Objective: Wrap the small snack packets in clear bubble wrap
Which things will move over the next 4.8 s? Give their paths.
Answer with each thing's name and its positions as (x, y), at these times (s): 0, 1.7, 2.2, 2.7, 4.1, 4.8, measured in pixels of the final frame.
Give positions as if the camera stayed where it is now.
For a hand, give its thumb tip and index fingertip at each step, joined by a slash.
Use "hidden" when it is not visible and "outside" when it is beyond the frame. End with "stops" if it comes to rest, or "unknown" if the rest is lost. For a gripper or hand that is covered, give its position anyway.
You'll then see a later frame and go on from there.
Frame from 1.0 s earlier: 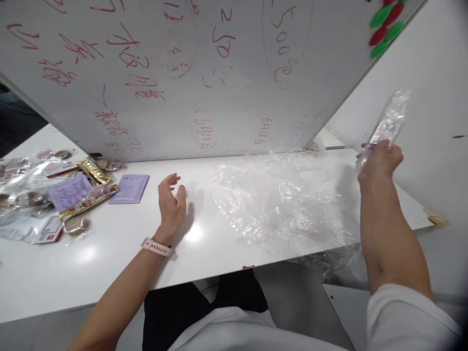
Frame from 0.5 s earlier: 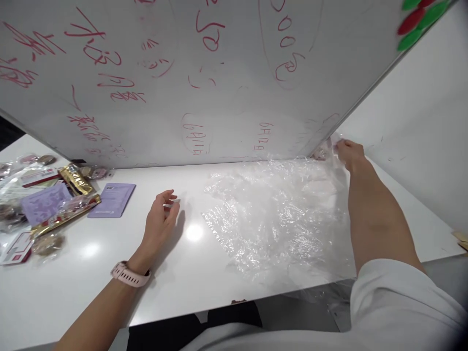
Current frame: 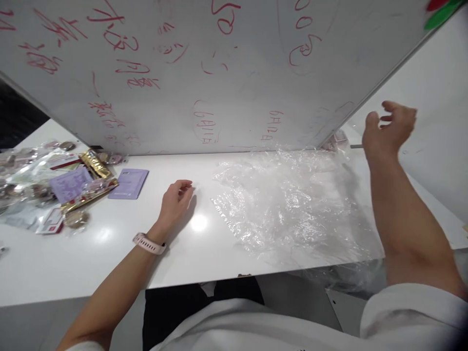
clear bubble wrap sheet: (282, 203) (259, 219) (219, 237) (160, 265) (159, 277) (200, 247)
left hand: (192, 189)/(191, 184) (207, 232)/(199, 205) (238, 249)/(234, 221) (110, 193)/(155, 178) (102, 222)/(91, 214) (185, 226)/(188, 208)
right hand: (372, 118)/(382, 103) (279, 165)/(275, 159) unknown

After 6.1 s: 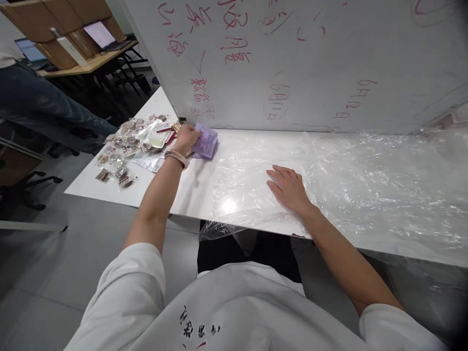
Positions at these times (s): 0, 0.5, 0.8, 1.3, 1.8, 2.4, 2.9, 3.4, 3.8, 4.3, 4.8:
clear bubble wrap sheet: (254, 183) (254, 183) (254, 183) (254, 183) (262, 184) (256, 177) (261, 176) (269, 180) (272, 179) (273, 178) (247, 177)
patterned purple snack packet: (205, 138) (212, 143) (245, 153) (256, 184) (256, 184) (254, 181) (253, 176) (261, 180) (262, 180) (261, 181) (250, 182)
flat purple snack packet: (207, 152) (213, 152) (241, 168) (247, 190) (247, 190) (249, 188) (250, 182) (259, 184) (260, 185) (260, 186) (248, 187)
left hand: (199, 134)/(197, 133) (207, 133)/(204, 133) (244, 142)/(240, 142) (254, 231)/(259, 212) (237, 165)/(236, 170) (248, 198)/(249, 175) (247, 166)/(239, 169) (251, 172)/(252, 172) (249, 172)/(251, 173) (249, 173)/(252, 175) (225, 169)/(216, 160)
right hand: (271, 181)/(266, 173) (272, 181)/(266, 173) (282, 169)/(274, 163) (293, 162)/(284, 160) (250, 269)/(235, 261) (261, 197)/(262, 177) (279, 167)/(279, 174) (295, 181)/(292, 183) (303, 174)/(313, 168) (293, 163)/(292, 169) (251, 190)/(246, 180)

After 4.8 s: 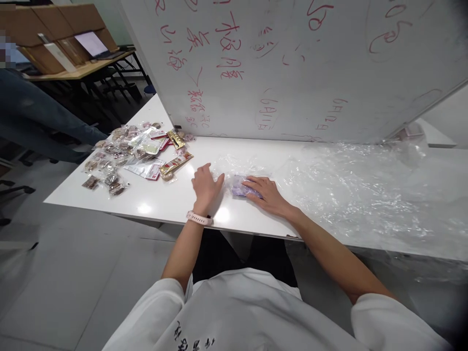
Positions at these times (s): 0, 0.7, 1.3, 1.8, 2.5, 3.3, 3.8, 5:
clear bubble wrap sheet: (243, 181) (254, 185) (256, 175) (265, 192) (308, 191) outside (409, 133) (411, 134)
patterned purple snack packet: (246, 186) (253, 191) (256, 175) (264, 193) (310, 193) outside (409, 133) (411, 134)
flat purple snack packet: (244, 191) (253, 194) (255, 180) (266, 199) (309, 196) outside (406, 135) hidden
clear bubble wrap sheet: hidden hidden hidden hidden (396, 169) (396, 169) (396, 169) (268, 192)
left hand: (221, 174)/(212, 165) (248, 202)/(256, 182) (251, 167)/(243, 168) (268, 186)/(261, 180) (268, 175)/(266, 177) (266, 174)/(265, 177) (263, 170)/(264, 173) (221, 173)/(221, 171)
right hand: (247, 194)/(242, 185) (255, 196)/(247, 186) (265, 174)/(268, 167) (271, 185)/(262, 181) (328, 192)/(321, 192) outside (405, 120)/(422, 125) (247, 232)/(246, 236)

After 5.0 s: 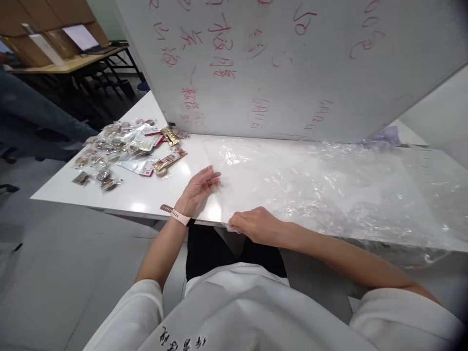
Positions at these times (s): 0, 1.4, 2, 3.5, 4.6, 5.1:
clear bubble wrap sheet: (256, 185) (246, 186) (246, 186) (248, 178) (249, 171) (266, 169)
long gold snack packets: (170, 154) (163, 124) (253, 188) (247, 188) (244, 171) (244, 158)
left hand: (214, 169)/(214, 168) (174, 133)/(162, 123) (249, 201)/(255, 182) (235, 176)/(236, 177) (240, 174)/(239, 168) (232, 156)/(232, 161)
right hand: (237, 224)/(236, 229) (241, 184)/(236, 177) (275, 156)/(268, 156) (260, 181)/(257, 180) (245, 176)/(240, 166) (297, 156)/(291, 146)

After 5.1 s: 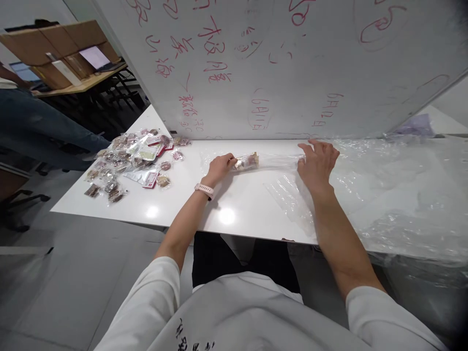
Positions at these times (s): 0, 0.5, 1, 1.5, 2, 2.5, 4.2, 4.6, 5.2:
clear bubble wrap sheet: (271, 174) (245, 169) (234, 165) (258, 172) (251, 179) (249, 173) (428, 117) (407, 130) (407, 130)
long gold snack packets: (246, 163) (240, 163) (234, 164) (252, 170) (252, 180) (249, 173) (428, 117) (407, 130) (407, 130)
clear bubble wrap sheet: hidden hidden hidden hidden hidden hidden outside outside (466, 213)
left hand: (234, 162)/(234, 166) (238, 166)/(238, 165) (221, 155)/(223, 155) (238, 176)/(243, 169) (243, 185)/(249, 172) (242, 167)/(237, 161) (262, 179)/(265, 174) (262, 179)/(265, 176) (267, 178)/(270, 179)
right hand: (304, 158)/(297, 148) (244, 175)/(240, 162) (246, 176)/(241, 163) (272, 160)/(272, 169) (249, 188)/(250, 183) (257, 167)/(258, 164) (429, 102)/(415, 103) (448, 209)/outside outside

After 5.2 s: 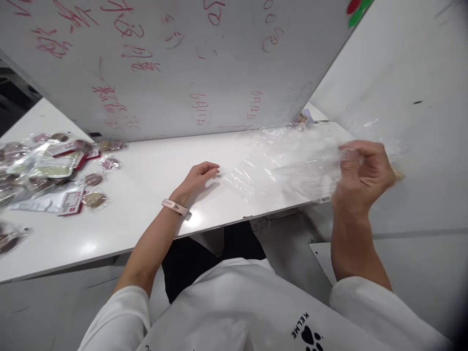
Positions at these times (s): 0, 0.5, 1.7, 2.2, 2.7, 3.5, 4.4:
clear bubble wrap sheet: (329, 166) (205, 208) (227, 183) (234, 183) (216, 185) stops
small round brown snack packet: (94, 199) (94, 199) (94, 199) (94, 199) (94, 199) (94, 180) (223, 197)
left hand: (218, 170)/(222, 170) (178, 180)/(192, 185) (137, 166)/(125, 153) (187, 179)/(182, 170) (204, 205)/(203, 200) (105, 180)/(103, 168) (225, 192)/(232, 182)
right hand: (340, 158)/(331, 158) (210, 245)/(203, 248) (256, 183)/(256, 181) (277, 169)/(280, 160) (230, 174)/(227, 168) (235, 172)/(232, 166) (236, 171)/(232, 166)

